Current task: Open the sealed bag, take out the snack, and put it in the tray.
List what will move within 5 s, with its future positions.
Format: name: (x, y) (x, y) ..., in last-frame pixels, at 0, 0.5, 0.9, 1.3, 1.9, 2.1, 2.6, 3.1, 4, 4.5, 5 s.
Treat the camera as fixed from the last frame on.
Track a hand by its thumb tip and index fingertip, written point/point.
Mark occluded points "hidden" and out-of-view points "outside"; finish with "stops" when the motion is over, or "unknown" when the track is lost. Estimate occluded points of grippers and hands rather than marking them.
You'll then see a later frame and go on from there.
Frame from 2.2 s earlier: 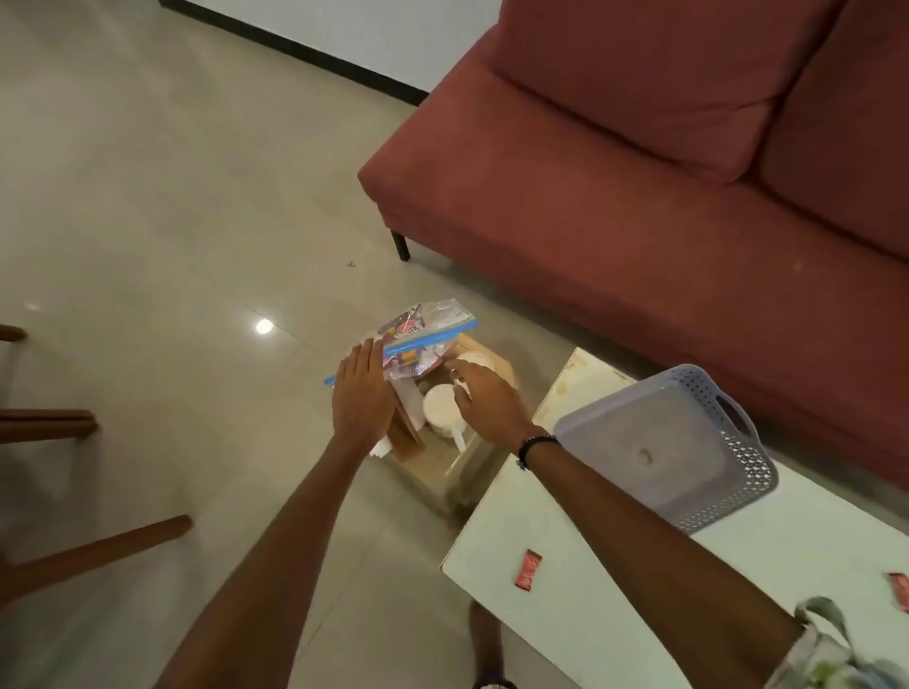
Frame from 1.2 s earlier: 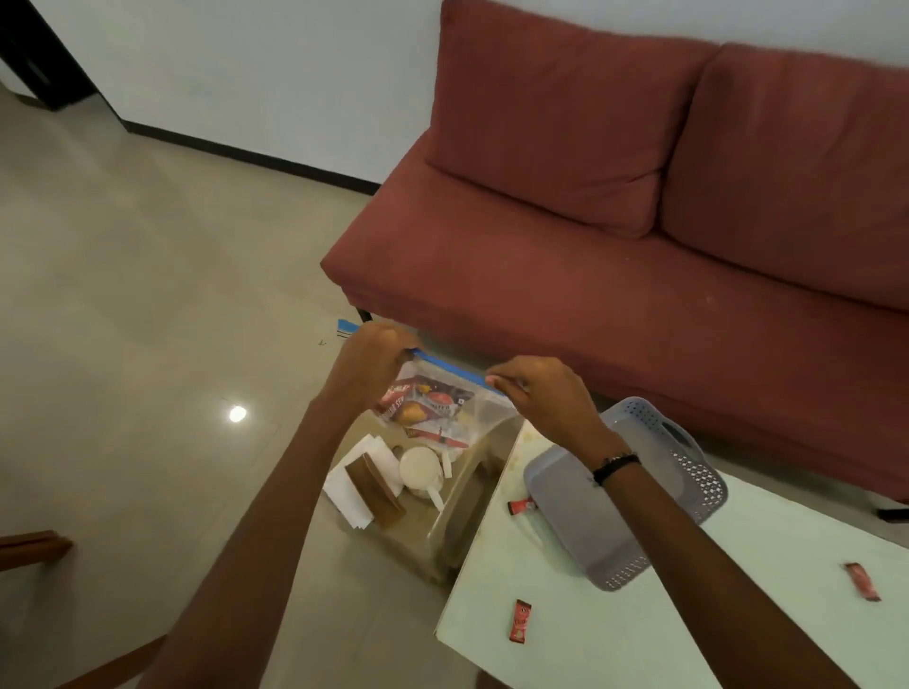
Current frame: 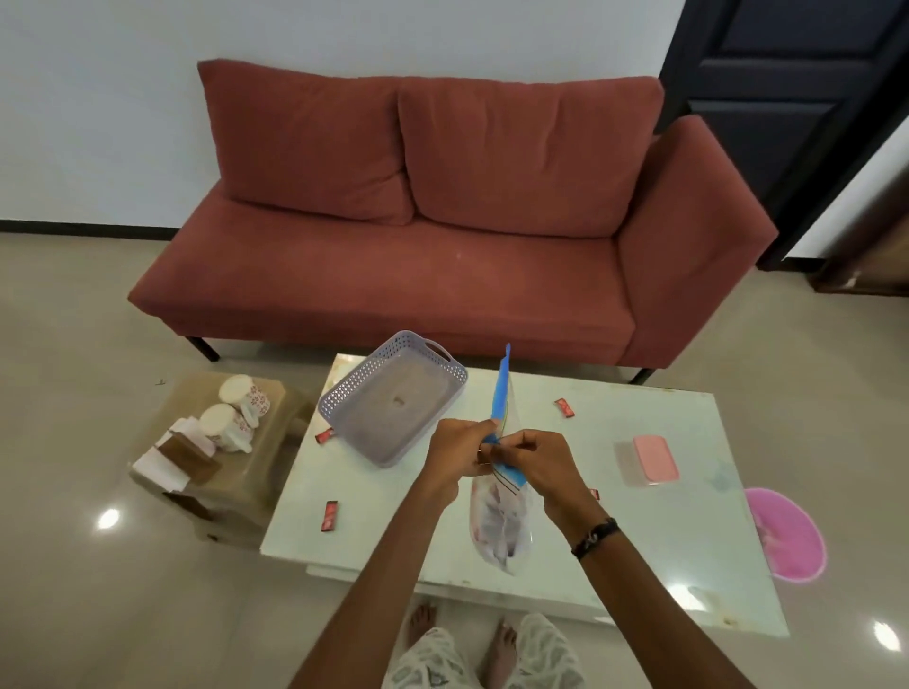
clear zip bag with blue seal: (501, 490) (482, 499) (482, 487) (458, 449) (452, 488) (450, 467) (466, 441) (464, 457) (459, 480) (458, 487) (481, 469)
left hand: (497, 423)/(496, 436) (485, 428)/(485, 439) (478, 424)/(482, 432) (456, 405)/(454, 425) (459, 450)/(463, 475) (461, 455)/(457, 477) (455, 428)/(459, 447) (477, 410)/(473, 425) (464, 443)/(438, 454) (469, 433)/(457, 424) (452, 423)/(448, 431)
right hand: (482, 447)/(491, 451) (465, 446)/(476, 448) (479, 437)/(470, 445) (462, 446)/(468, 450) (463, 457)/(465, 457) (463, 462)/(457, 478) (473, 437)/(472, 448) (468, 432)/(462, 449) (483, 455)/(501, 473) (469, 437)/(474, 440) (521, 431)/(526, 436)

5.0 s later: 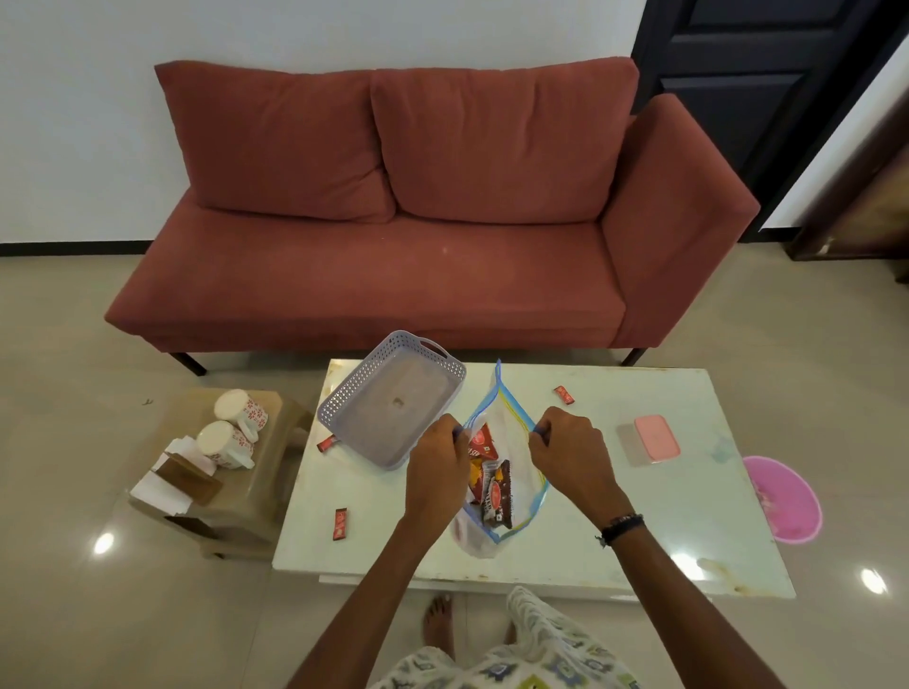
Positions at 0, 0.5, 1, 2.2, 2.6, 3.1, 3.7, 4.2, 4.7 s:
clear zip bag with blue seal: (498, 469) (483, 467) (482, 478) (393, 369) (371, 354) (374, 373) (374, 377) (383, 383) (366, 375)
red and yellow aloo bhujia packet: (480, 452) (480, 452) (480, 452) (401, 297) (400, 279) (401, 338) (394, 337) stops
salted peanuts packet: (497, 494) (497, 494) (497, 494) (497, 494) (497, 494) (497, 494) (497, 494) (361, 380) (344, 329)
left hand: (465, 426)/(461, 434) (434, 423)/(431, 434) (432, 427)/(431, 441) (343, 357)/(352, 368) (325, 359)/(331, 370) (337, 380)/(344, 386) (340, 385)/(348, 390) (352, 394)/(356, 393) (335, 382)/(339, 384)
right hand: (535, 427)/(540, 431) (523, 405)/(528, 409) (483, 451)/(487, 460) (441, 295)/(447, 302) (432, 277)/(433, 281) (418, 334)/(419, 339) (400, 347)/(398, 348) (394, 401)/(400, 400) (387, 344)/(389, 342)

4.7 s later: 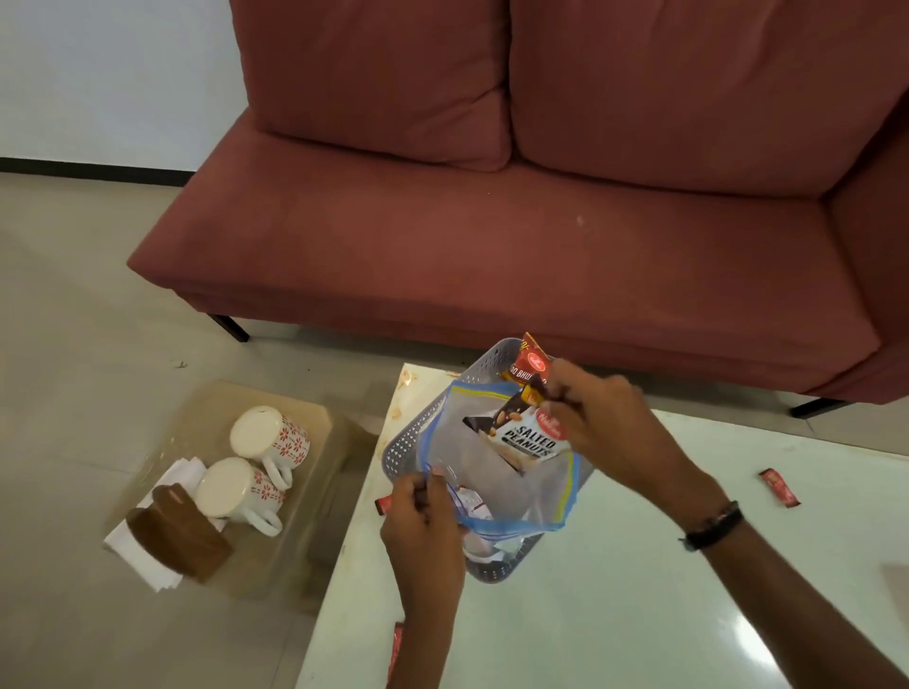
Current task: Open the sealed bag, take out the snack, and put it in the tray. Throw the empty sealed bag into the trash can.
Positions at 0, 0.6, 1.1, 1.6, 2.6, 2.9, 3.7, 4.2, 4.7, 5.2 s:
clear zip bag with blue seal: (500, 466) (500, 452) (508, 454) (497, 477) (471, 480) (465, 470) (486, 471) (495, 467) (524, 460) (654, 544)
salted peanuts packet: (525, 430) (576, 396) (576, 409) (591, 400) stops
red and yellow aloo bhujia packet: (470, 509) (470, 509) (470, 509) (473, 542) (475, 466) (555, 338) (539, 410) stops
left hand: (435, 468)/(446, 479) (434, 455)/(447, 465) (448, 459)/(460, 467) (435, 490)/(440, 496) (421, 498)/(423, 506) (404, 481)/(416, 499) (428, 483)/(434, 496) (436, 479)/(444, 493) (476, 484)/(484, 500) (612, 531)/(550, 493)
right hand: (546, 405)/(556, 405) (593, 365)/(593, 364) (591, 380)/(587, 369) (442, 493)/(448, 492) (486, 454)/(495, 455) (584, 320)/(606, 327) (555, 392)/(553, 393) (572, 393)/(572, 388) (562, 569)/(596, 489) (712, 553)/(717, 546)

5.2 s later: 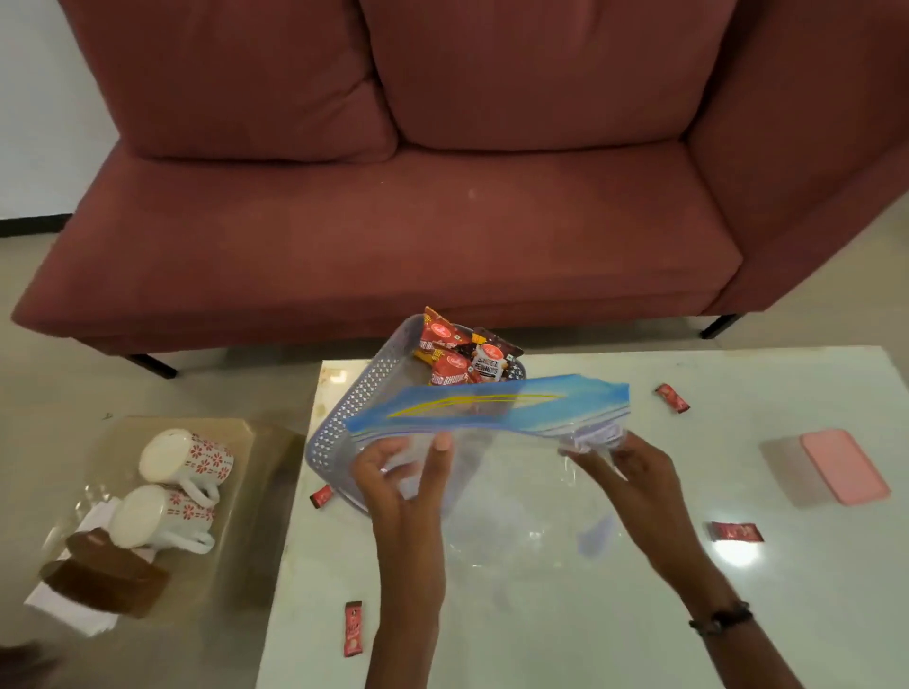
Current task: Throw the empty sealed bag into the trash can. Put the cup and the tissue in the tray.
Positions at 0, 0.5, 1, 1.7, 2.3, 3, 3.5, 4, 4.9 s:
clear zip bag with blue seal: (504, 455) (769, 509) outside outside outside outside outside outside hidden
left hand: (445, 446)/(409, 432) (621, 500)/(622, 487) outside outside outside outside outside (866, 471)/(883, 459) (206, 566)/(203, 555)
right hand: (564, 453)/(564, 445) (787, 539)/(765, 483) outside outside outside outside outside (891, 461)/(859, 443) (254, 515)/(238, 517)

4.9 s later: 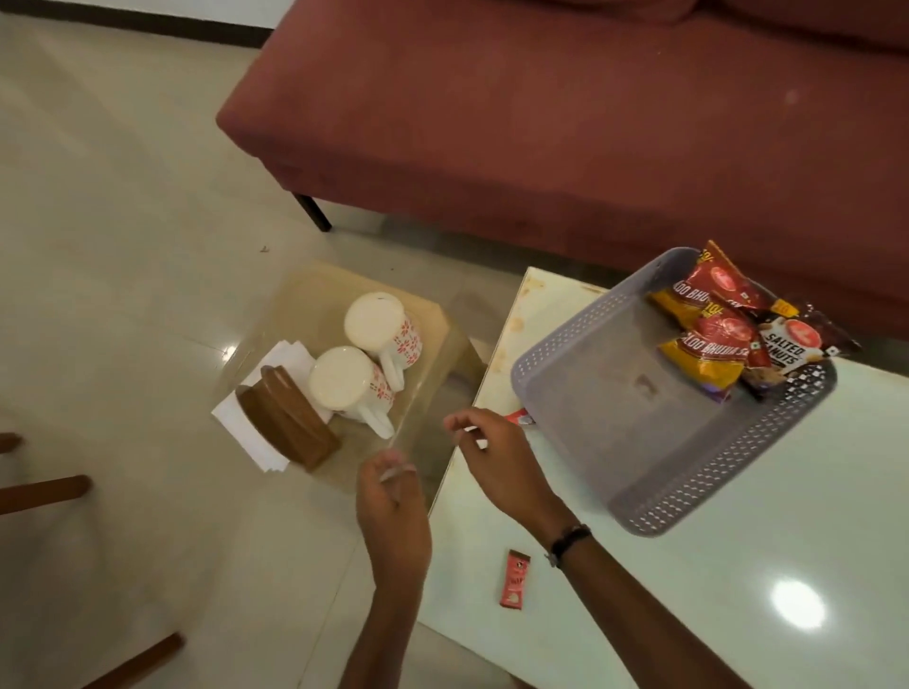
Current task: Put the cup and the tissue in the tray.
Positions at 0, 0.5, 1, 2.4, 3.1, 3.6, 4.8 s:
white mug with red flowers: (349, 384) (344, 379) (392, 350) (644, 347) stops
white mug with red flowers: (382, 328) (378, 326) (460, 313) (695, 407) stops
brown tissue holder: (286, 418) (286, 418) (286, 418) (286, 418) (286, 418) (274, 405) (590, 430)
left hand: (409, 467)/(407, 454) (385, 411)/(390, 404) (412, 405)/(421, 405) (612, 376)/(618, 385) (449, 407)/(449, 385) (276, 431)/(241, 414) (605, 445)/(581, 412)
right hand: (464, 430)/(444, 424) (390, 382)/(386, 373) (453, 381)/(448, 374) (638, 431)/(641, 425) (537, 399)/(537, 386) (293, 417)/(290, 410) (634, 443)/(616, 428)

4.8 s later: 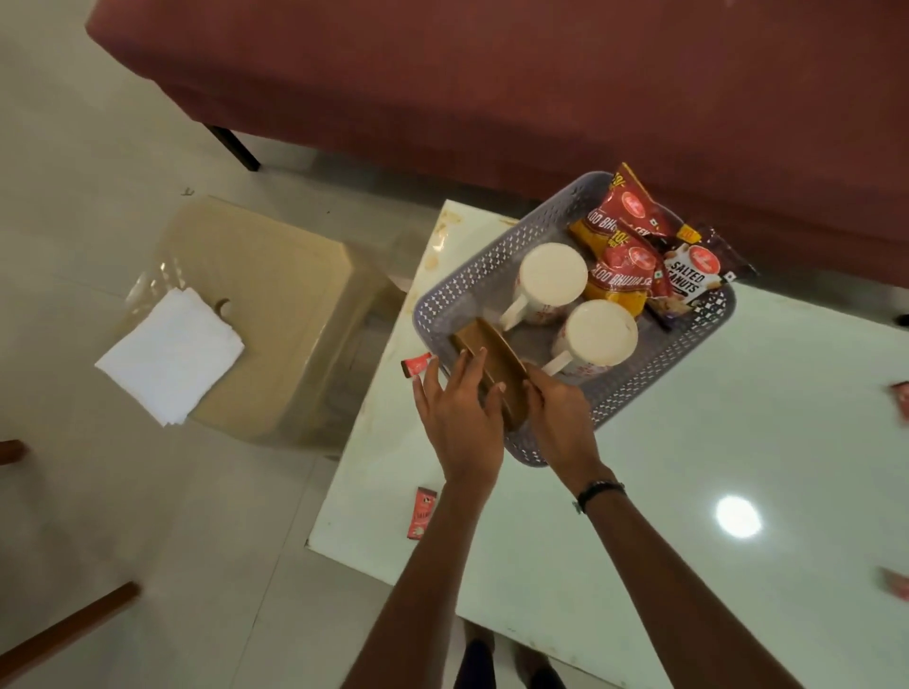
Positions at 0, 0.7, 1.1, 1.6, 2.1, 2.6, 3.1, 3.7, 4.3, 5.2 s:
stack of white tissues: (170, 355) (170, 355) (170, 355) (180, 355) (243, 348) (450, 366) (540, 410) (488, 346) (494, 355) (492, 357)
left hand: (499, 380)/(477, 349) (289, 410)/(272, 388) (126, 402)/(104, 410) (158, 377)/(134, 386) (218, 361)/(221, 351) (433, 383)/(426, 351) (548, 430)/(509, 412) (501, 357)/(470, 349) (492, 370)/(477, 363) (456, 376)/(454, 368)
right hand: (530, 377)/(517, 364) (411, 376)/(398, 372) (208, 346)/(219, 334) (190, 342)/(214, 310) (240, 335)/(237, 315) (460, 359)/(456, 339) (567, 409)/(574, 392) (509, 353)/(506, 321) (518, 342)/(516, 324) (709, 246)/(696, 246)

